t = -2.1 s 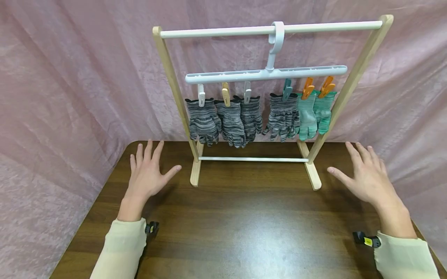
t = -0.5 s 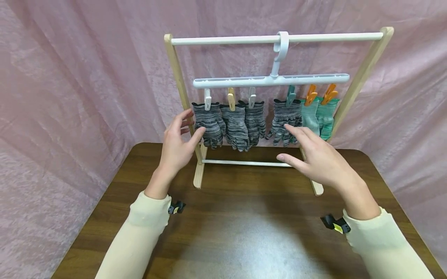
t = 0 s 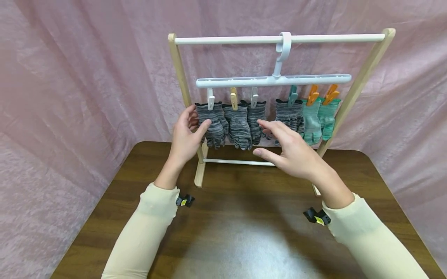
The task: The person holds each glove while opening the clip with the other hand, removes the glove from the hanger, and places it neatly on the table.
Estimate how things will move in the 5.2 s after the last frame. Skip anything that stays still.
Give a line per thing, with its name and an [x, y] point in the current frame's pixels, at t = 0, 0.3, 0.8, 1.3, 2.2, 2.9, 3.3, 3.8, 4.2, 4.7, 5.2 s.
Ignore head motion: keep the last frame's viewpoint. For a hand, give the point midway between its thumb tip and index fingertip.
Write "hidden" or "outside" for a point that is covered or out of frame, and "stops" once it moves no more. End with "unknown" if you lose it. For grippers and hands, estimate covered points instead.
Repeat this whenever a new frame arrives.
gray striped knit glove: [212, 124] [212, 124] [209, 126] [208, 130] [203, 132] [173, 136] [164, 138] [156, 142] [154, 146] [157, 150] [158, 153]
left hand: [201, 113] [202, 113] [207, 115] [208, 116] [201, 123] [170, 129] [163, 129] [157, 131] [155, 135] [157, 141] [158, 144]
right hand: [254, 137] [237, 129] [217, 107] [207, 97] [206, 96] [208, 97] stops

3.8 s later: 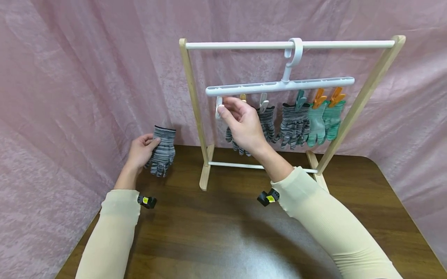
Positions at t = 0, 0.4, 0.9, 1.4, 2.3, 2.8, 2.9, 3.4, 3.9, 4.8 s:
gray striped knit glove: [163, 151] [160, 155] [162, 159] [163, 162] [169, 168] [165, 170] stops
left hand: [159, 137] [157, 141] [158, 147] [159, 150] [163, 153] [155, 147] [155, 146] [162, 141] [171, 134] [217, 130]
right hand: [217, 105] [217, 105] [217, 105] [216, 106] [221, 109] [225, 113] [227, 114] [238, 116] [251, 115] [262, 117]

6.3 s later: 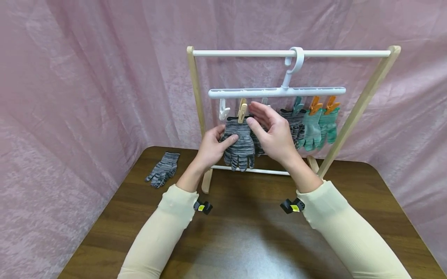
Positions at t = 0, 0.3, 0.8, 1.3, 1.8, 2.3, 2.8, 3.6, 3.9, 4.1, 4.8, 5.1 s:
gray striped knit glove: [240, 144] [233, 144] [224, 139] [222, 135] [223, 142] [202, 146] [184, 146] [187, 151] [189, 154] [189, 156] stops
left hand: [236, 133] [236, 133] [236, 133] [234, 134] [228, 137] [203, 140] [184, 139] [188, 143] [190, 147] stops
right hand: [247, 112] [242, 107] stops

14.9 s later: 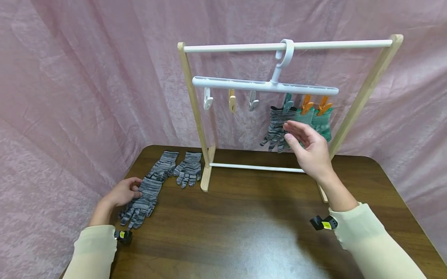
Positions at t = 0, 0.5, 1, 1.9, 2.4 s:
left hand: [141, 188] [140, 188] [140, 175] [174, 150] [204, 146]
right hand: [284, 129] [294, 127] [300, 119] [293, 109] [287, 104]

